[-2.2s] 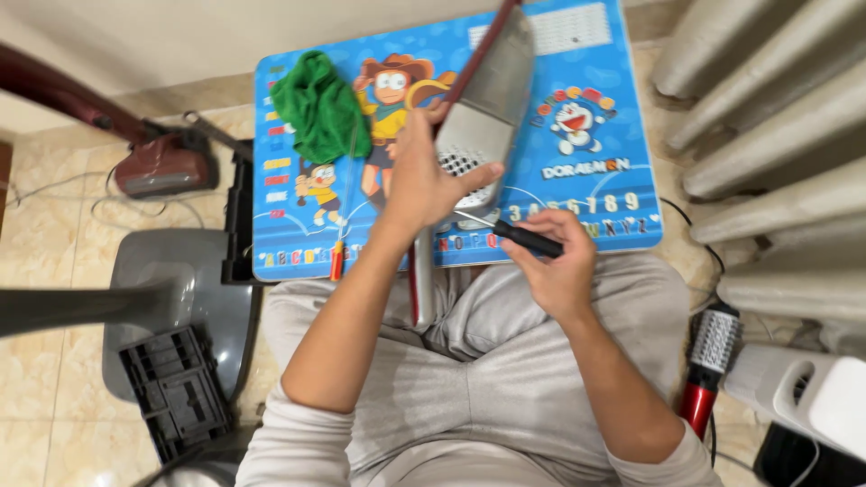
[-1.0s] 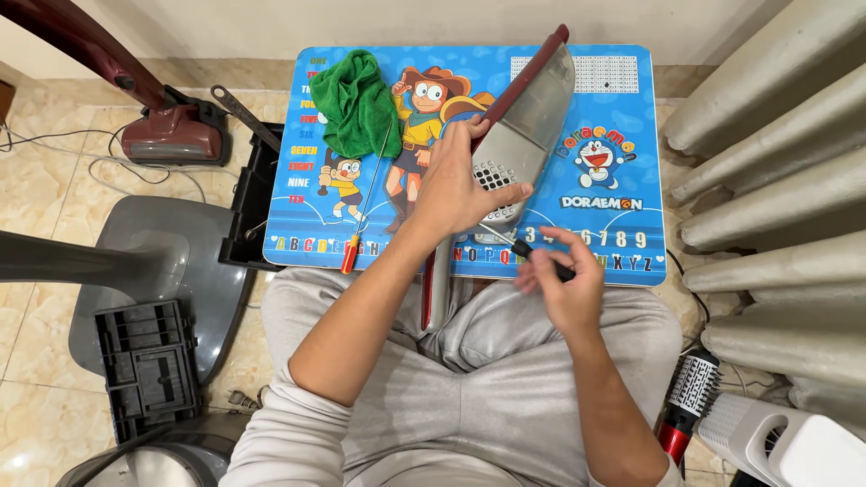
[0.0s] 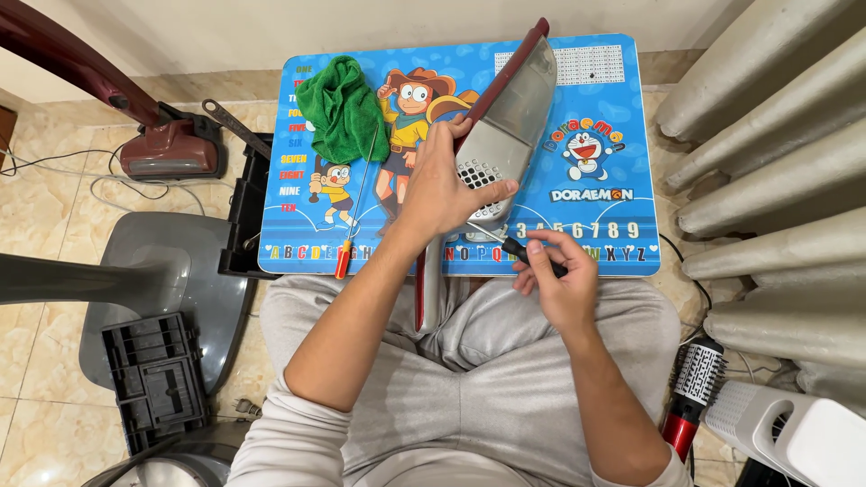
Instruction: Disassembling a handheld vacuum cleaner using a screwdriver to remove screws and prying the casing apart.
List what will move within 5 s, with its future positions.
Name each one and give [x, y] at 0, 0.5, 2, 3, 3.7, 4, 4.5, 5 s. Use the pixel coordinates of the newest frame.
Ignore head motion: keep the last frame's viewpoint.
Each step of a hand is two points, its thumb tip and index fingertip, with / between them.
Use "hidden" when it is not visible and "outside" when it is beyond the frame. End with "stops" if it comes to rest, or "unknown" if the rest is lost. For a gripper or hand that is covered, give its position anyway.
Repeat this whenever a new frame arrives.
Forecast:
silver and maroon handheld vacuum: [487, 154] [488, 154] [465, 152] [403, 145] stops
black-handled screwdriver: [518, 249] [522, 251] [605, 232] [570, 224] [495, 288] [501, 285] [632, 182] [569, 140]
left hand: [513, 189]/[469, 129] [513, 190]/[469, 129] [456, 216]/[401, 165] [398, 202]/[368, 185] [499, 193]/[503, 172] [501, 186]/[506, 172] [518, 172]/[536, 149] [571, 148]/[573, 146]
right hand: [533, 242]/[527, 235] [522, 261]/[537, 242] [608, 241]/[624, 240] [589, 242]/[578, 235] [500, 251]/[519, 275] [513, 252]/[530, 274] [603, 172]/[605, 180] [593, 146]/[598, 149]

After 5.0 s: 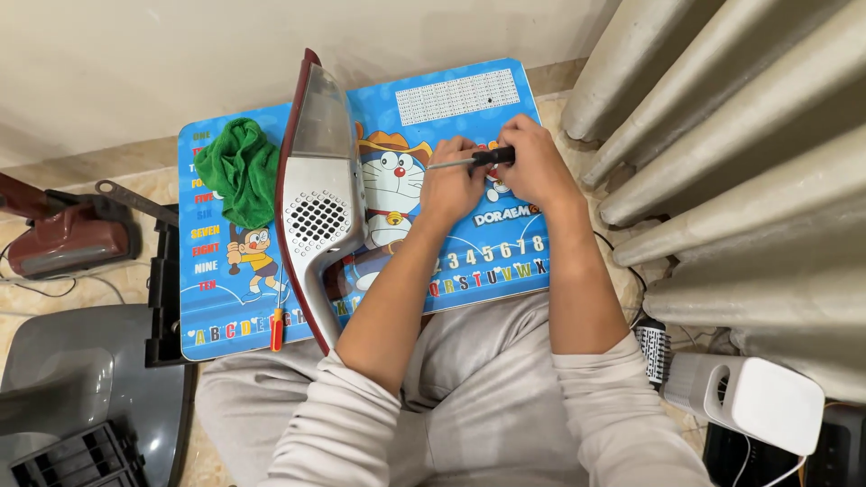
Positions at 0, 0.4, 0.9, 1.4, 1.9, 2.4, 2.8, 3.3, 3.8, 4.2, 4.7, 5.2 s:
silver and maroon handheld vacuum: [319, 198] [319, 198] [319, 192] [338, 205] [370, 237] [354, 235] [356, 228] [358, 233] [357, 237] [357, 237] [358, 238] [367, 237]
black-handled screwdriver: [480, 158] [515, 161] [499, 160] [503, 154] [485, 154] [505, 148] [494, 166] [498, 170] [521, 161] [516, 170] [537, 151] [520, 132]
left hand: [485, 165]/[487, 162] [479, 178]/[469, 135] [390, 238]/[313, 166] [353, 230]/[293, 185] [376, 260]/[332, 217] [310, 227]/[299, 152] [350, 244]/[339, 184] [382, 257]/[366, 194] [367, 260]/[355, 201] [369, 260]/[357, 203] [372, 263]/[363, 205] [376, 270]/[377, 203]
right hand: [504, 161]/[508, 163] [504, 173]/[515, 164] [505, 172]/[514, 173] [519, 171]/[519, 173] [518, 169]/[516, 168] [508, 168]/[514, 169] [505, 176]/[509, 173] [511, 170]/[510, 175] [519, 165]/[527, 178] [513, 175]/[529, 184] [509, 155]/[533, 172] [521, 143]/[527, 161]

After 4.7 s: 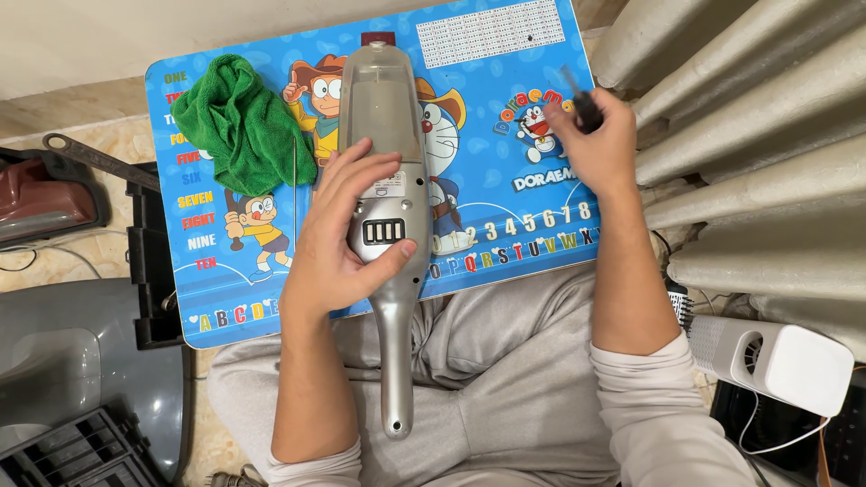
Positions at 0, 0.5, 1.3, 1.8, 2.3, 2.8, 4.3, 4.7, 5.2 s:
silver and maroon handheld vacuum: [387, 208] [397, 207] [395, 202] [396, 204] [392, 203] [396, 204] [415, 196] [422, 197] [423, 198]
black-handled screwdriver: [582, 101] [566, 78] [478, 140] [459, 153] [445, 153] [441, 161] [478, 167] [485, 174] [486, 179]
left hand: [412, 240]/[398, 169] [416, 248]/[416, 167] [437, 243]/[407, 155] [439, 244]/[410, 156] [437, 244]/[405, 156] [439, 244]/[409, 155] [466, 242]/[392, 158] [468, 246]/[404, 161] [467, 245]/[413, 166]
right hand: [547, 106]/[575, 127] [568, 92]/[569, 114] [507, 128]/[502, 100] [463, 157]/[517, 94] [412, 168]/[450, 145] [441, 162]/[453, 136] [483, 144]/[535, 171] [483, 177]/[509, 162] [492, 182]/[497, 159]

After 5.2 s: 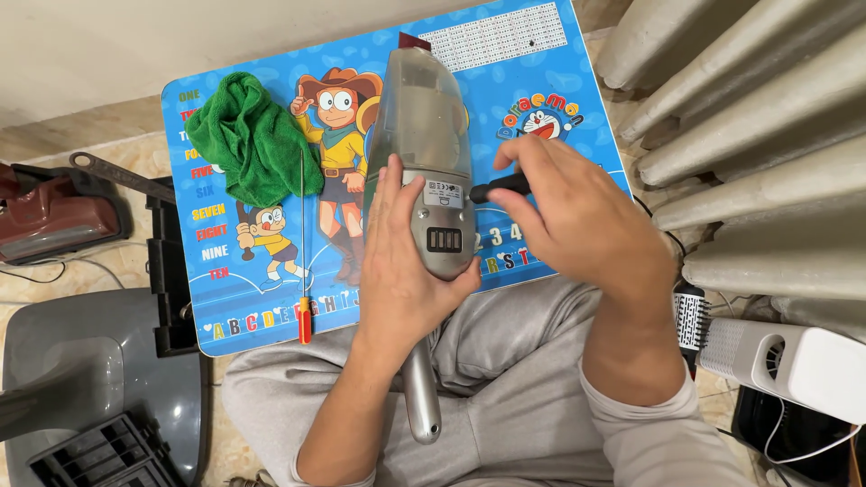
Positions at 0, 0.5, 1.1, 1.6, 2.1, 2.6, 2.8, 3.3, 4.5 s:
right hand: [499, 194]/[503, 171] [494, 193]/[491, 192] [501, 196]/[492, 193] [498, 195]/[490, 190] [494, 184]/[493, 183] [496, 185]/[502, 189] [520, 204]/[491, 189] [512, 205]/[490, 186] [495, 210]/[486, 188]

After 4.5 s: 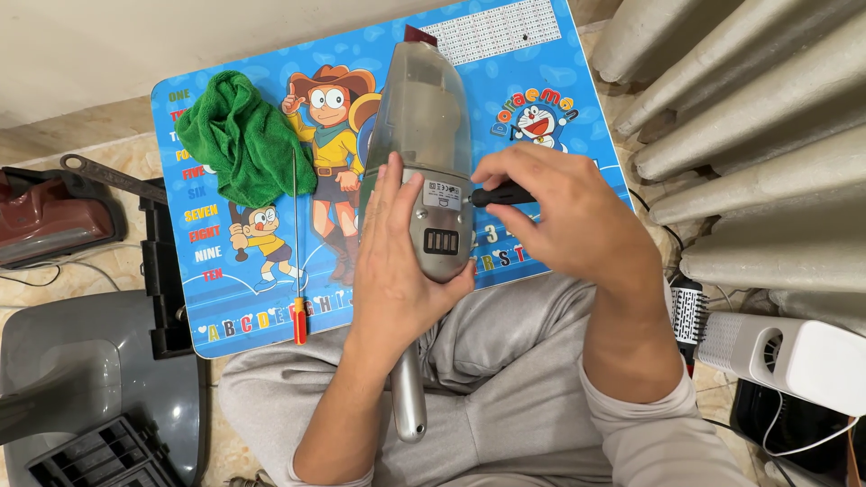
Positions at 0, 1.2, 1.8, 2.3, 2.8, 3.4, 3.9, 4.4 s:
black-handled screwdriver: [492, 196] [491, 193] [493, 197] [495, 193] [494, 191] [497, 195] [510, 193] [573, 205]
right hand: [489, 207]/[480, 184] [489, 202]/[489, 180] [497, 206]/[495, 192] [480, 200]/[505, 170] [478, 209]/[497, 170] [497, 200]/[494, 177] [538, 208]/[539, 210] [599, 209]/[633, 186]

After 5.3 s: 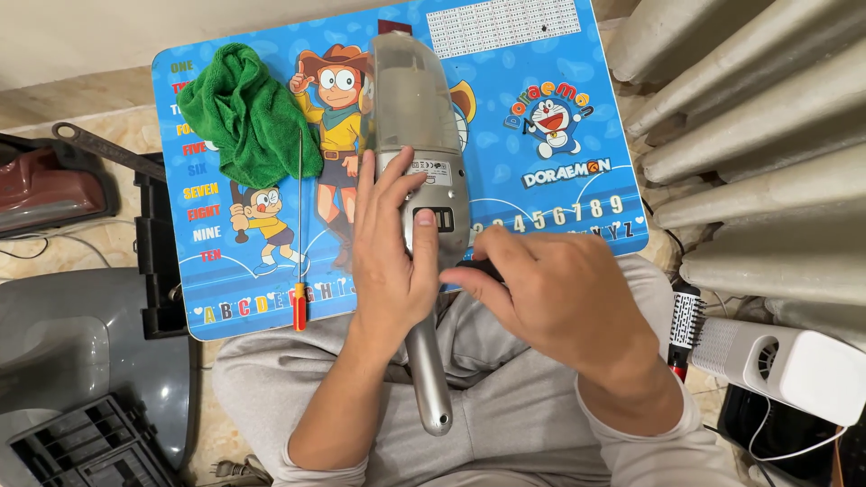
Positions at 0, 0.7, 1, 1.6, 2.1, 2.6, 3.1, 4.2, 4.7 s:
right hand: [448, 280]/[496, 264] [447, 263]/[464, 271] [540, 238]/[502, 293] [462, 285]/[480, 303] [518, 255]/[500, 304] [513, 250]/[490, 313] [449, 283]/[498, 272] [511, 274]/[502, 295] [460, 267]/[501, 261]

